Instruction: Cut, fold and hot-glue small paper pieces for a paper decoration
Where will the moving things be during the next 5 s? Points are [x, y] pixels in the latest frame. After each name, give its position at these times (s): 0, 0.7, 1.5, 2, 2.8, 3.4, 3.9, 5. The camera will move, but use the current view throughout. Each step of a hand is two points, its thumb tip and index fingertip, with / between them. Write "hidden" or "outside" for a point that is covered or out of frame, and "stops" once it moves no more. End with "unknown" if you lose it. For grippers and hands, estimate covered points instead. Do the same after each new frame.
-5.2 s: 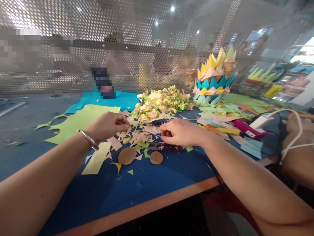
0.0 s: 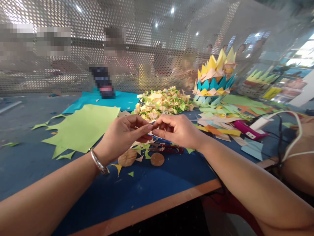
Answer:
left hand: [155, 127]/[151, 130] [154, 129]/[150, 131] [157, 132]/[152, 132] [157, 133]/[152, 134] [154, 135]/[153, 131] [154, 134]/[152, 134] [150, 133]/[149, 132] [147, 130]/[144, 125]
right hand: [152, 134]/[153, 132] [154, 131]/[155, 134] [157, 134]/[157, 135] [157, 134]/[156, 135] [159, 133]/[159, 134] [157, 135]/[157, 135] [155, 134]/[155, 134] [149, 134]/[149, 132]

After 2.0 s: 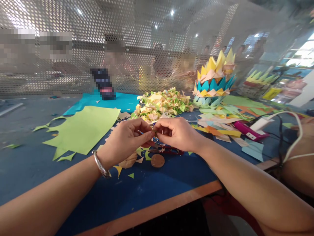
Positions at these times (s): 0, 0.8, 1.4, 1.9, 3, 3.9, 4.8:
small green paper piece: [155, 132] [155, 132] [154, 133] [152, 131] [147, 130] [147, 139] [151, 133]
left hand: [157, 135]/[152, 135] [154, 136]/[154, 133] [154, 136]/[152, 135] [150, 135]/[150, 134] [147, 132]/[144, 127] [148, 137]/[146, 138] [142, 128]/[142, 127]
right hand: [157, 136]/[156, 136] [159, 135]/[159, 135] [158, 136]/[157, 136] [155, 136]/[155, 136] [149, 135]/[150, 134] [151, 142]/[145, 137] [152, 138]/[152, 135]

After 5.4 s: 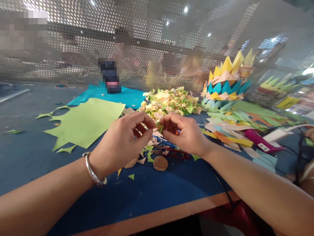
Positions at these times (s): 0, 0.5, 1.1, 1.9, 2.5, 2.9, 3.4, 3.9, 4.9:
left hand: [152, 131]/[154, 131] [151, 130]/[153, 130] [148, 115]/[141, 134] [150, 129]/[152, 132] stops

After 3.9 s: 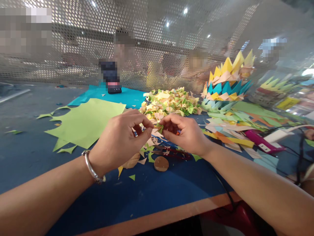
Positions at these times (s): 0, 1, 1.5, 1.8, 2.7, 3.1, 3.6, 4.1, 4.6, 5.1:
left hand: [149, 128]/[151, 133] [149, 127]/[151, 133] [150, 128]/[152, 132] [152, 130]/[154, 131] [155, 130]/[156, 132] [152, 130]/[155, 133] [155, 130]/[157, 131] [155, 133]/[157, 134] [151, 133]/[153, 136] [148, 136]/[152, 140]
right hand: [161, 133]/[160, 129] [161, 133]/[160, 129] [161, 133]/[160, 129] [161, 133]/[160, 129] [161, 133]/[160, 130] [160, 133]/[160, 132] [160, 133]/[160, 131] [161, 134]/[160, 133] [159, 134]/[160, 135] [157, 136]/[158, 138]

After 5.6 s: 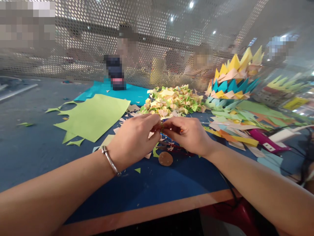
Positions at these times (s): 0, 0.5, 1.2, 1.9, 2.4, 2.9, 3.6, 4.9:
small green paper piece: [162, 128] [162, 129] [161, 127] [161, 126] [161, 127] [160, 126] [159, 127] [145, 108]
left hand: [154, 132]/[156, 134] [153, 133]/[157, 135] [154, 131]/[156, 133] [154, 133]/[156, 135] [154, 132]/[156, 135] [152, 132]/[155, 134] [153, 133]/[155, 134] [142, 115]/[142, 118]
right hand: [162, 132]/[160, 132] [165, 132]/[161, 133] [165, 131]/[162, 133] [165, 130]/[161, 133] [164, 129]/[160, 132] [163, 130]/[160, 133] [163, 131]/[160, 133] [177, 127]/[189, 130]

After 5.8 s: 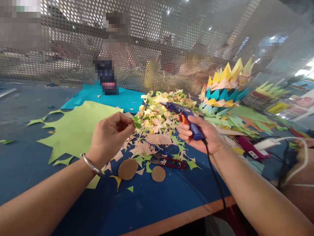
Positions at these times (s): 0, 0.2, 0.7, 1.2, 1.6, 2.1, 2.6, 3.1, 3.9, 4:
small green paper piece: [137, 122] [139, 124] [144, 128] [144, 129] [144, 129] [144, 129] [144, 130] [139, 122] [148, 128] [143, 130]
blue hot glue gun: [183, 115] [182, 116] [179, 124] [177, 126] [177, 126] [178, 127] [178, 127] [176, 127] [175, 131] [174, 133]
left hand: [135, 127]/[132, 127] [137, 130]/[135, 130] [142, 132]/[140, 133] [141, 133]/[139, 134] [142, 133]/[139, 134] [141, 133]/[139, 135] [142, 133]/[140, 134] [137, 126]/[134, 127] [143, 132]/[140, 131] [139, 133]/[136, 133]
right hand: [188, 118]/[182, 121] [184, 124]/[180, 127] [174, 136]/[180, 143] [173, 139]/[181, 146] [173, 140]/[183, 146] [172, 140]/[178, 144] [173, 139]/[182, 144] [171, 139]/[180, 144] [169, 136]/[183, 145] [170, 136]/[187, 144]

